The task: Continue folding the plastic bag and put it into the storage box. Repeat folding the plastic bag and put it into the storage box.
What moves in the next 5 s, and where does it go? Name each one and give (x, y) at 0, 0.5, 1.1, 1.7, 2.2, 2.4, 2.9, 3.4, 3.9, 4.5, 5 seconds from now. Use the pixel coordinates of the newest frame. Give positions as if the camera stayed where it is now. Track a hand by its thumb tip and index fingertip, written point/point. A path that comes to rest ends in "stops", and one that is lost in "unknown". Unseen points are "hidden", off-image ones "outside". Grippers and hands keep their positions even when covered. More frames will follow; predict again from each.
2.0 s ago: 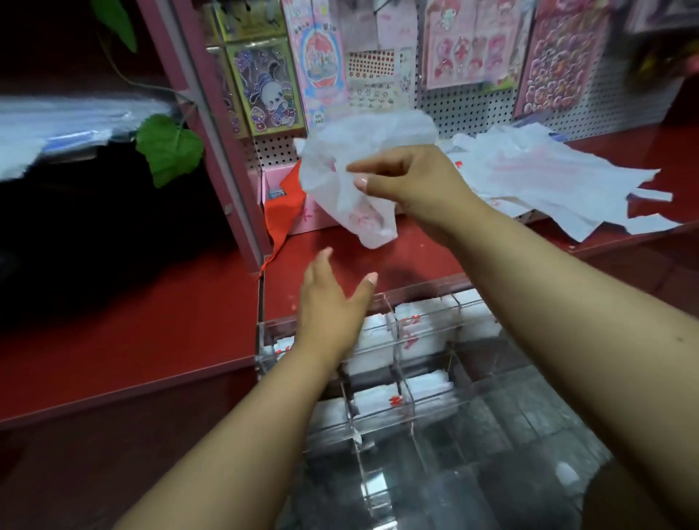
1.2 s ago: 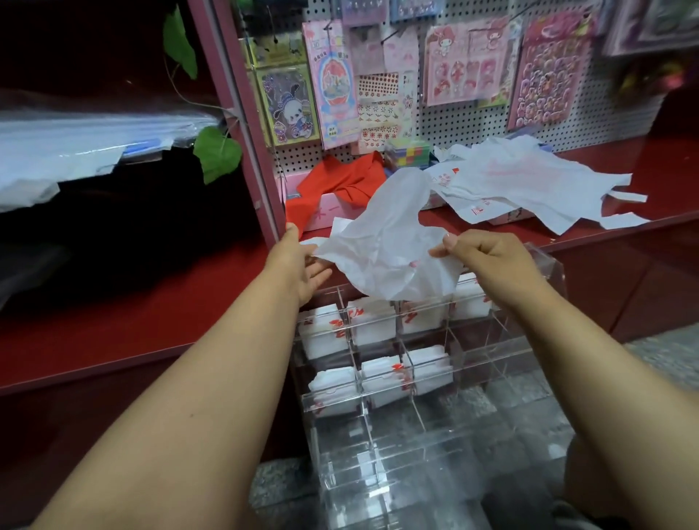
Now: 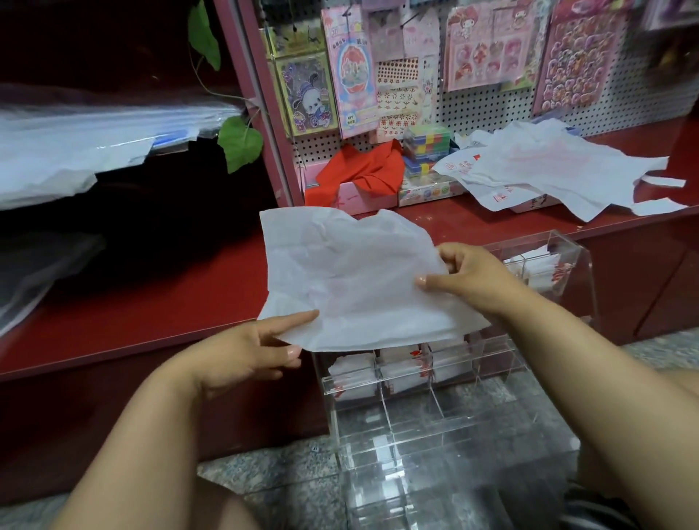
white plastic bag with red print: (355, 282) (335, 311) (357, 334) (349, 345) (344, 342) (348, 343) (364, 346) (348, 341) (367, 315) (368, 330) (380, 315)
left hand: (312, 362)/(320, 317) (275, 254)/(271, 244) (269, 259)/(284, 284) (227, 267)/(249, 272) (231, 266)/(254, 273) (230, 267)/(250, 287) (242, 266)/(261, 271) (226, 261)/(240, 266) (242, 255)/(257, 273) (255, 260)/(274, 272) (281, 288)/(290, 293)
right hand: (412, 281)/(413, 268) (409, 340)/(417, 324) (421, 248)/(388, 277) (416, 351)/(388, 307) (406, 341)/(385, 311) (438, 331)/(416, 289) (449, 354)/(420, 308) (482, 291)/(491, 294) (562, 184)/(562, 181) (443, 315)/(436, 310) (456, 267)/(459, 275)

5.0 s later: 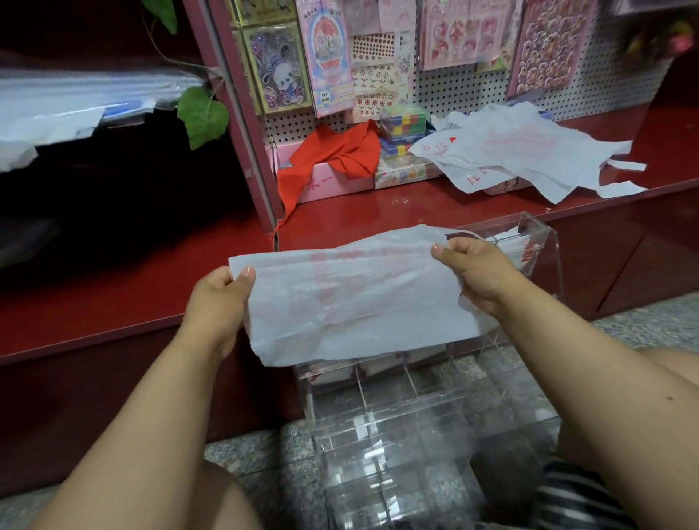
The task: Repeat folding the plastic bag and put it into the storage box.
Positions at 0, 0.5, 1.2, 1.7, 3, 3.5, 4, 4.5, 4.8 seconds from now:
white plastic bag with red print: (355, 297) (352, 276) (345, 261) (337, 285) (341, 288) (339, 291) (334, 277) (342, 274) (372, 279)
left hand: (251, 271)/(261, 276) (251, 266)/(247, 240) (221, 229)/(214, 237) (229, 243)/(221, 242) (252, 298)/(248, 262) (248, 293)/(255, 277) (246, 296)/(241, 266) (274, 211)/(264, 208) (329, 171)/(316, 160)
right hand: (431, 248)/(433, 256) (444, 224)/(442, 199) (454, 197)/(460, 205) (412, 281)/(410, 281) (434, 311)/(438, 288) (405, 303)/(396, 281) (419, 279)/(411, 247) (410, 328)/(403, 316) (368, 288)/(365, 276)

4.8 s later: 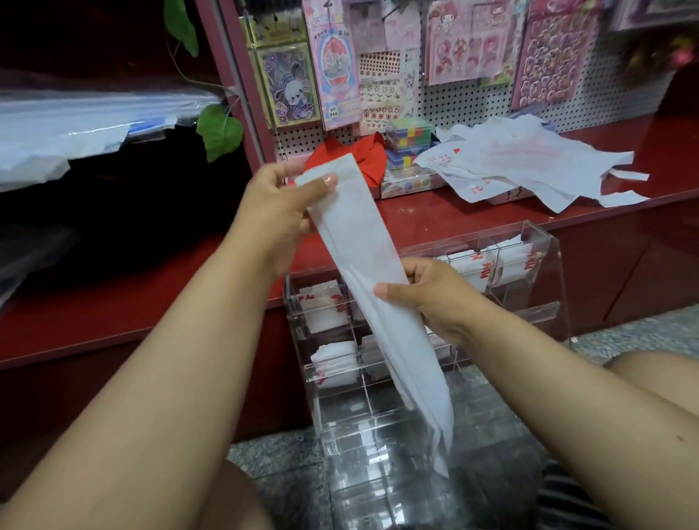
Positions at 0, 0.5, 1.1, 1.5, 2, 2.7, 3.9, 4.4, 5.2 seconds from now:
white plastic bag with red print: (377, 284) (367, 300) (347, 299) (362, 268) (358, 300) (366, 305) (348, 263) (369, 276) (355, 262)
left hand: (337, 182)/(324, 172) (347, 218)/(350, 240) (329, 233)/(343, 238) (353, 270)/(356, 275) (344, 248)/(343, 259) (326, 239)/(358, 250) (347, 279)/(351, 282) (374, 296)/(362, 298) (357, 278)/(358, 286)
right hand: (373, 293)/(370, 281) (354, 314)/(354, 291) (353, 304)/(354, 302) (374, 257)/(370, 265) (368, 242)/(367, 255) (371, 267)/(367, 269) (365, 316)/(357, 307) (370, 288)/(362, 280) (367, 271)/(371, 280)

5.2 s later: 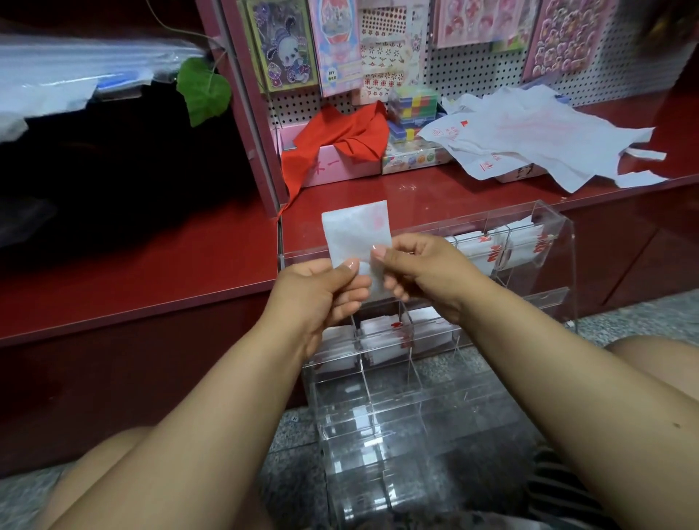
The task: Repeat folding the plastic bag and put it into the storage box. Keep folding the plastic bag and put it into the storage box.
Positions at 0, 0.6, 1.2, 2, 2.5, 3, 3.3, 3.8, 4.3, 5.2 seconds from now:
white plastic bag with red print: (358, 243) (385, 255) (427, 240) (434, 292) (427, 312) (429, 321) stops
white plastic bag with red print: (529, 127) (529, 127) (529, 127) (529, 127) (529, 127) (529, 127) (529, 127) (529, 127) (529, 127) (476, 175)
left hand: (359, 260)/(360, 268) (390, 261)/(368, 292) (421, 211)/(409, 226) (424, 275)/(417, 273) (417, 303)/(405, 315) (428, 302)/(404, 327) (438, 273)/(415, 301) (424, 220)/(403, 203) (430, 228)/(408, 215) (367, 177)/(384, 187)
right hand: (370, 252)/(374, 262) (398, 236)/(413, 247) (430, 231)/(433, 210) (444, 285)/(452, 282) (435, 301)/(439, 302) (431, 311)/(440, 306) (442, 276)/(453, 290) (479, 200)/(489, 217) (506, 153)/(520, 152) (387, 220)/(387, 223)

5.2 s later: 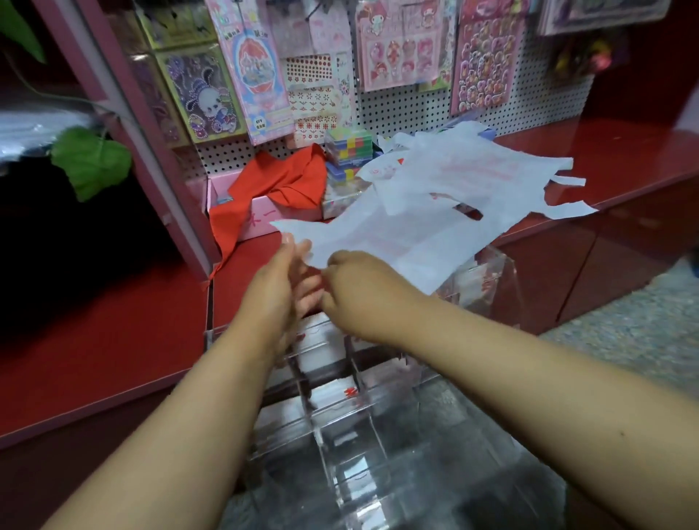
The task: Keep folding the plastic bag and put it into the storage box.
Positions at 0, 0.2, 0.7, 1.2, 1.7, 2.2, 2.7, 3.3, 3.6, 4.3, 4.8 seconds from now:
white plastic bag with red print: (404, 235) (386, 288) (328, 340) (328, 336) (317, 328) (297, 304) (312, 310) (301, 313) (296, 319) (293, 380) (322, 366)
left hand: (294, 238)/(317, 244) (289, 284)/(286, 281) (246, 343)/(244, 324) (229, 347)/(224, 310) (187, 302)/(187, 307) (160, 281)/(168, 290) (211, 314)/(216, 305) (206, 330)/(205, 305) (201, 324)/(195, 314) (212, 278)/(205, 277) (306, 327)/(312, 321)
right hand: (320, 285)/(323, 285) (285, 325)/(281, 324) (405, 305)/(424, 275) (417, 286)/(409, 249) (408, 270)/(412, 266) (383, 280)/(394, 242) (402, 275)/(417, 254) (401, 274)/(394, 260) (392, 281)/(387, 265) (326, 376)/(330, 377) (326, 317)/(325, 323)

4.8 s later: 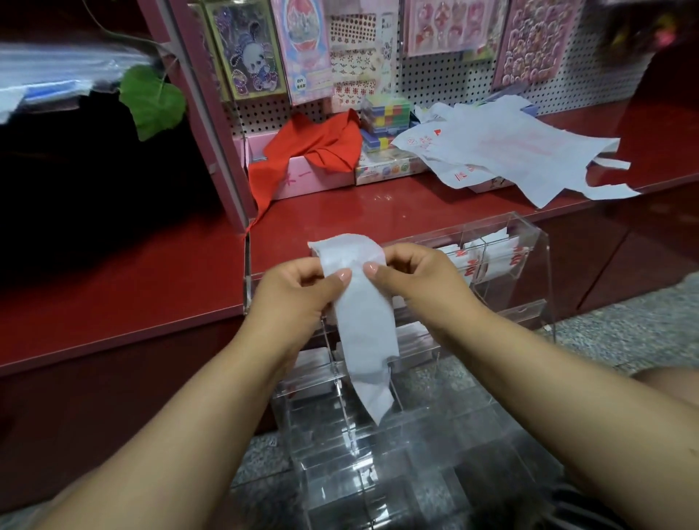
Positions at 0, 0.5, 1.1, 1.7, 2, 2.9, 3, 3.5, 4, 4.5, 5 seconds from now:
white plastic bag with red print: (363, 306) (370, 294) (380, 305) (371, 298) (382, 281) (351, 246) (352, 248) (342, 256) (355, 257) (379, 262) (424, 278)
left hand: (346, 273)/(351, 269) (343, 226)/(356, 240) (348, 233)/(365, 237) (360, 273)/(363, 228) (379, 290)/(377, 277) (357, 273)/(362, 274) (357, 275)/(360, 275) (348, 258)/(359, 269) (349, 268)/(356, 277) (377, 269)/(358, 302) (414, 261)/(408, 261)
right hand: (365, 266)/(364, 272) (374, 233)/(378, 235) (390, 230)/(393, 237) (377, 240)/(377, 240) (391, 231)/(423, 218) (371, 256)/(360, 269) (368, 266)/(364, 275) (361, 282)/(372, 264) (370, 265)/(373, 272) (387, 264)/(398, 275) (424, 253)/(423, 262)

